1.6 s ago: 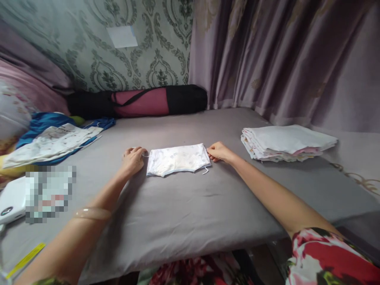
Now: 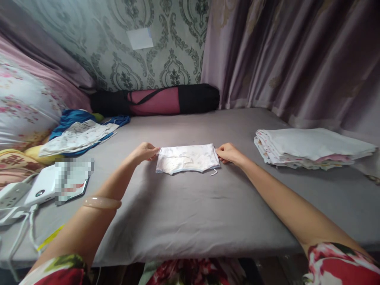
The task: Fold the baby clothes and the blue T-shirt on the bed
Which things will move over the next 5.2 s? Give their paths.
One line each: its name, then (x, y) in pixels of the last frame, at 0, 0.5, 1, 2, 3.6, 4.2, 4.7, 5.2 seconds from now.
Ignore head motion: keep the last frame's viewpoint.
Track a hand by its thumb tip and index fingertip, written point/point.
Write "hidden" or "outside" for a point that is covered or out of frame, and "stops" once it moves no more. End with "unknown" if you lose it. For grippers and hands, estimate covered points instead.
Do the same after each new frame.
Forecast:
folded pale baby garment with blue trim: (188, 158) (187, 159) (198, 148) (334, 132) (321, 139) stops
left hand: (162, 149)/(158, 154) (169, 154)/(161, 157) (181, 137)/(174, 137) (299, 132)/(297, 125) (243, 144)/(237, 142) (173, 142)/(170, 139) (164, 142)/(162, 142) (161, 142)/(160, 143)
right hand: (213, 151)/(216, 156) (209, 153)/(213, 158) (223, 148)/(224, 150) (363, 127)/(350, 127) (293, 132)/(303, 132) (284, 134)/(283, 130) unknown

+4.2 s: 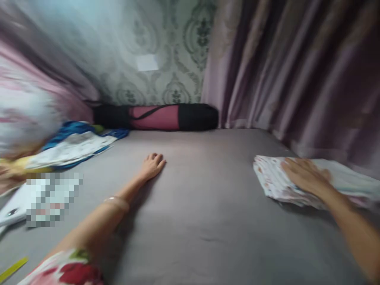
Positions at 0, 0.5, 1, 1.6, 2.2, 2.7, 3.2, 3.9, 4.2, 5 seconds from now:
white baby shirt with hippo print: (72, 149) (72, 149) (72, 149) (72, 149) (72, 149) (72, 149) (88, 145) (113, 138) (133, 152) (186, 147)
left hand: (165, 161)/(163, 157) (155, 160)/(154, 160) (152, 160)/(152, 160) (151, 161)/(152, 161) (146, 159)/(147, 161) (61, 157)/(62, 157) unknown

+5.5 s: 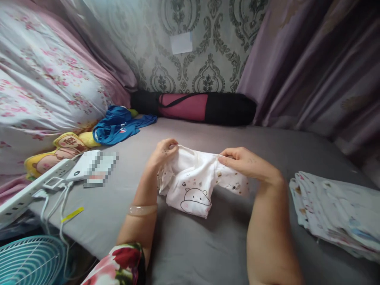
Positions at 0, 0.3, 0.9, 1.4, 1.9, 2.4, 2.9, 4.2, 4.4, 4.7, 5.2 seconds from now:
white baby shirt with hippo print: (195, 179) (194, 180) (193, 178) (190, 180) (190, 177) (199, 172) (199, 169) (191, 178) (195, 188) (204, 183) (206, 174)
left hand: (176, 147)/(179, 146) (181, 148)/(183, 148) (200, 151)/(195, 155) (203, 151)/(202, 158) (185, 143)/(186, 149) (185, 158)/(182, 152) (181, 146)/(182, 146) (152, 131)/(154, 133) (165, 152)/(164, 153) (201, 192)/(197, 187) (181, 160)/(188, 156)
right hand: (218, 159)/(218, 164) (217, 157)/(215, 162) (219, 157)/(217, 162) (201, 156)/(199, 153) (205, 150)/(205, 157) (217, 142)/(215, 147) (221, 140)/(219, 144) (204, 131)/(209, 138) (202, 138)/(209, 147) (207, 134)/(214, 144) (219, 133)/(225, 145)

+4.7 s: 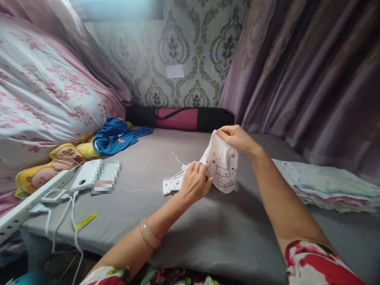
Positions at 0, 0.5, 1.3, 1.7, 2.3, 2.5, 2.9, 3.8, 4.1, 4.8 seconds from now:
white baby shirt with hippo print: (215, 164) (214, 159) (200, 153) (200, 140) (196, 134) (199, 143) (199, 146) (200, 140) (200, 156) (196, 198)
left hand: (210, 175)/(207, 172) (192, 154)/(196, 152) (190, 128)/(185, 130) (179, 108)/(179, 109) (182, 110)/(182, 110) (184, 121)/(184, 122) (181, 127)/(178, 131) (182, 120)/(183, 121) (170, 133)/(173, 130) (183, 161)/(183, 164)
right hand: (214, 131)/(217, 139) (220, 131)/(222, 140) (225, 132)/(220, 138) (230, 115)/(227, 118) (223, 114)/(220, 117) (220, 119)/(218, 121) (231, 134)/(227, 138) (227, 117)/(225, 120) (242, 135)/(238, 133) (212, 163)/(213, 166)

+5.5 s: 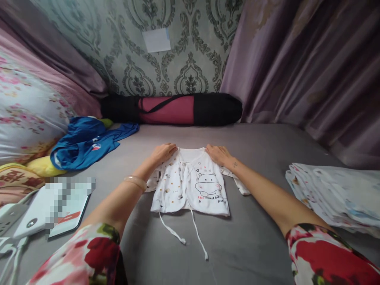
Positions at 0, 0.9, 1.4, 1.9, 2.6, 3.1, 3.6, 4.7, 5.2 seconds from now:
white baby shirt with hippo print: (191, 181) (191, 169) (189, 171) stops
left hand: (177, 149)/(175, 151) (154, 152)/(152, 155) (146, 173)/(143, 180) (149, 167)/(149, 167) (124, 160)/(128, 159) unknown
right hand: (205, 150)/(208, 151) (222, 147)/(221, 145) (222, 168)/(220, 161) (238, 167)/(237, 161) (237, 168)/(234, 164) (237, 169)/(234, 165) (236, 170)/(233, 166) (244, 169)/(240, 167) (250, 169)/(244, 163)

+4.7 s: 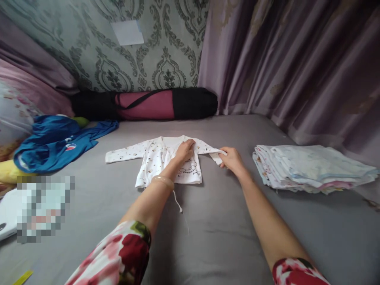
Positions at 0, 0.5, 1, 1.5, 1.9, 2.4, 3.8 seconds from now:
left hand: (193, 146)/(197, 143) (190, 148)/(195, 141) (188, 149)/(195, 142) (188, 149)/(194, 142) (190, 148)/(194, 141) (162, 164)/(165, 163) (148, 158)/(148, 162)
right hand: (219, 154)/(216, 152) (224, 153)/(220, 149) (215, 148)/(215, 145) (202, 148)/(203, 142) (223, 150)/(224, 144) (204, 146)/(202, 143) (177, 152)/(179, 155)

